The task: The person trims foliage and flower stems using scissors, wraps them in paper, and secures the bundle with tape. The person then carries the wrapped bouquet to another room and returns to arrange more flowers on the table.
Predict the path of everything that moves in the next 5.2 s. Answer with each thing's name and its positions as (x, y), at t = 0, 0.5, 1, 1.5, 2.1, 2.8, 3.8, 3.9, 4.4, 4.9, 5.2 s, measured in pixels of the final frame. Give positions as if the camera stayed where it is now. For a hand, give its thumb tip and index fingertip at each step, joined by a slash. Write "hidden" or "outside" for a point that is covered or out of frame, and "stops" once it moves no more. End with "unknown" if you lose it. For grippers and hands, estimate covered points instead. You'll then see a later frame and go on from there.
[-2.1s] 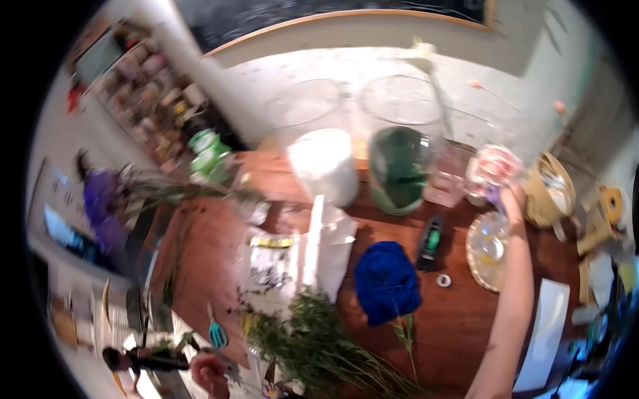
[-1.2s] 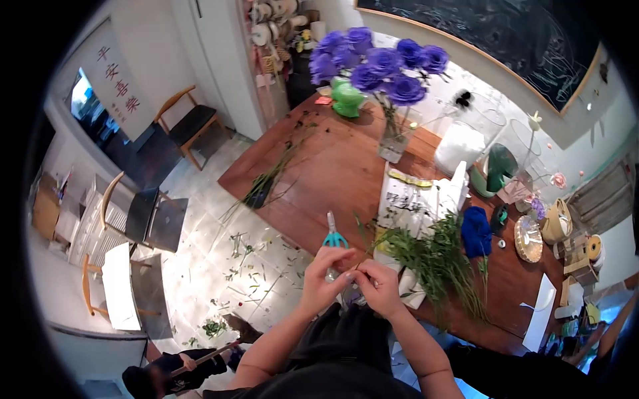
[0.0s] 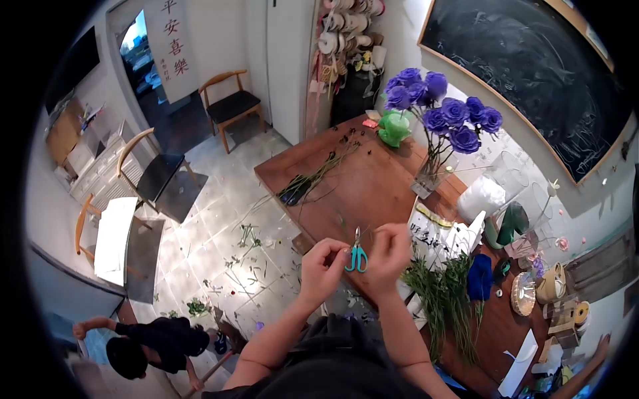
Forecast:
bunch of leafy stems with dark flowers: (444, 297) (444, 297) (444, 297) (444, 297) (444, 297) (444, 297) (444, 297) (444, 297) (442, 289) (434, 320) (391, 329)
thin flower stem: (359, 239) (312, 247) (288, 224) (292, 163) (315, 159) (320, 167) hidden hidden hidden hidden hidden
left hand: (344, 251)/(346, 250) (311, 255)/(307, 253) (285, 238)/(283, 236) (283, 177)/(282, 177) (319, 137)/(320, 139) (321, 163)/(322, 161) (421, 337)/(420, 338) (421, 337)/(420, 339) (422, 333)/(422, 334) (449, 285)/(458, 295) (468, 237)/(484, 247)
right hand: (372, 236)/(377, 233) (306, 249)/(313, 236) (290, 225)/(291, 225) (305, 167)/(303, 169) (305, 185)/(302, 186) (402, 299)/(409, 296) (459, 326)/(482, 312) (456, 327)/(477, 313) (461, 334)/(464, 329) (442, 359)/(452, 352) (408, 368)/(418, 361)

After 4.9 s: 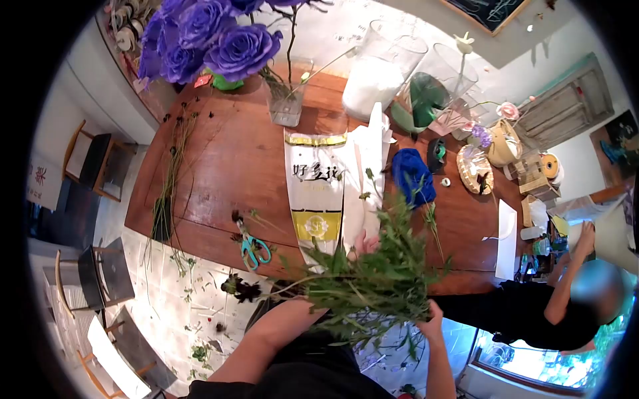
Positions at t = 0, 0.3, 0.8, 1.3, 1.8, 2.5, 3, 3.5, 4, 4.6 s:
bunch of leafy stems with dark flowers: (374, 284) (332, 315) (318, 335) (316, 334) (356, 305) (421, 275) (473, 228) (475, 230) (491, 246) (481, 249)
left hand: (369, 239)/(389, 241) (353, 186)/(389, 184) (353, 231)/(387, 197) (314, 294)/(357, 238) (333, 205)/(334, 140) (325, 177)/(328, 158) (409, 309)/(412, 282) (430, 293)/(427, 289) (446, 307)/(446, 291) (436, 304)/(437, 294)
right hand: (410, 316)/(417, 303) (377, 341)/(384, 329) (372, 345)/(380, 338) (373, 340)/(380, 333) (372, 331)/(376, 325) (390, 335)/(394, 334) (393, 294)/(397, 289) (375, 298)/(380, 291) (380, 300)/(381, 292) (378, 298)/(375, 284)

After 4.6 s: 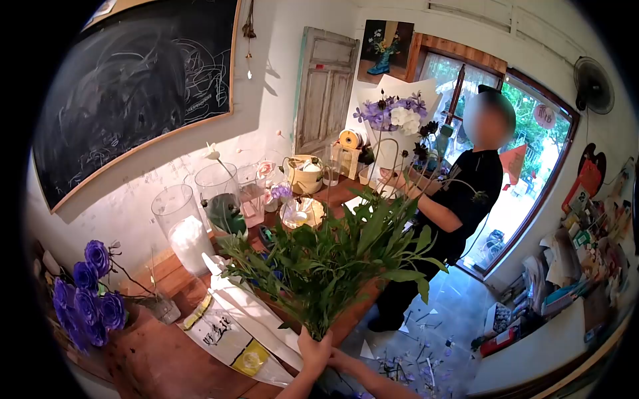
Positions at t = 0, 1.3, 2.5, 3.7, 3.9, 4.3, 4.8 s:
bunch of leafy stems with dark flowers: (329, 264) (233, 247) (213, 250) (209, 245) (219, 242) (225, 270) (162, 369)
leafy flower sprig: (310, 278) (310, 278) (323, 297) (342, 284) (334, 228) (273, 214) (192, 263)
left hand: (326, 328)/(319, 323) (283, 290)/(279, 290) (249, 311)/(245, 315) (251, 315)/(246, 317) (256, 309)/(254, 310) (264, 310)/(257, 305) (209, 388)/(207, 390)
right hand: (318, 357)/(310, 352) (321, 346)/(315, 341) (331, 315)/(331, 311) (344, 314)/(342, 313) (323, 284)/(319, 283) (264, 267)/(264, 264) (200, 323)/(189, 320)

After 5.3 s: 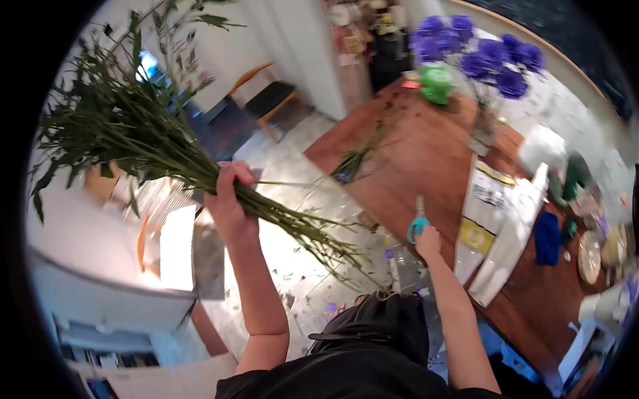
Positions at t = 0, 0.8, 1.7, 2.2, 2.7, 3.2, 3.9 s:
bunch of leafy stems with dark flowers: (165, 150) (183, 275) (202, 279) (197, 279) (191, 277) (204, 252) (448, 227)
teal scissors: (418, 223) (310, 306) (297, 284) (295, 282) (298, 284) (407, 264) (515, 319)
left hand: (226, 166)/(231, 171) (188, 257)/(197, 265) (212, 265)/(218, 272) (213, 265)/(219, 270) (212, 262)/(220, 271) (234, 247)/(240, 257) (469, 268)/(470, 278)
right hand: (418, 237)/(426, 229) (299, 320)/(302, 295) (282, 289)/(292, 275) (283, 285)/(292, 278) (281, 283)/(292, 282) (397, 264)/(412, 260) (500, 243)/(514, 237)

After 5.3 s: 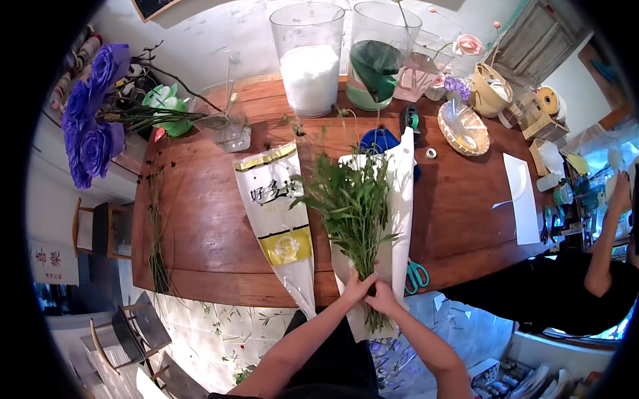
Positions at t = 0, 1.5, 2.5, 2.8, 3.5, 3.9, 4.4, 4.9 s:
bunch of leafy stems with dark flowers: (354, 219) (371, 243) (351, 219) (327, 206) (342, 218) hidden hidden hidden
white wrapping paper: (384, 234) (385, 238) (381, 245) (374, 252) (381, 252) (359, 256) (343, 248) (344, 243)
left hand: (375, 272)/(374, 265) (352, 174)/(357, 158) (388, 280)/(394, 275) (383, 282)/(393, 269) (387, 285)/(396, 278) (368, 292)/(377, 281) (356, 305)/(345, 298) (377, 310)/(373, 302)
right hand: (363, 297)/(367, 280) (390, 306)/(406, 281) (412, 321)/(415, 323) (391, 336)/(394, 333) (425, 328)/(425, 322) (374, 341)/(374, 329) (377, 332)/(386, 317) (392, 312)/(409, 289)

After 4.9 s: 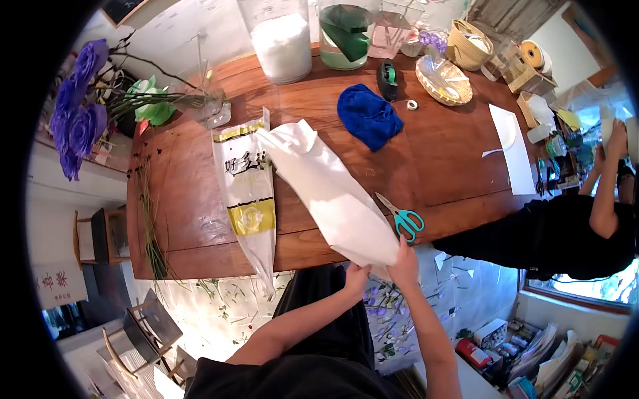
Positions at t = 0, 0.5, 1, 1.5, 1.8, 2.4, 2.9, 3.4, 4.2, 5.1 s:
bunch of leafy stems with dark flowers: hidden (325, 125) outside outside outside (159, 46) (212, 19) hidden hidden hidden
white wrapping paper: (329, 198) (329, 170) (281, 104) (264, 78) (211, 98) (174, 132) (197, 119) (220, 52) outside hidden
left hand: (371, 265)/(367, 257) (372, 266)/(368, 249) (350, 276)/(353, 237) (343, 218)/(334, 201) (334, 220)/(324, 212) (313, 212)/(304, 201) (307, 216)/(295, 206) (315, 154)/(301, 148) (296, 222)/(234, 173) outside
right hand: (387, 266)/(401, 239) (374, 280)/(395, 244) (329, 270)/(351, 236) (382, 189)/(376, 164) (406, 86)/(407, 83) (390, 70)/(394, 79) (396, 92)/(398, 98) (384, 93)/(387, 96) (310, 217)/(315, 210) outside

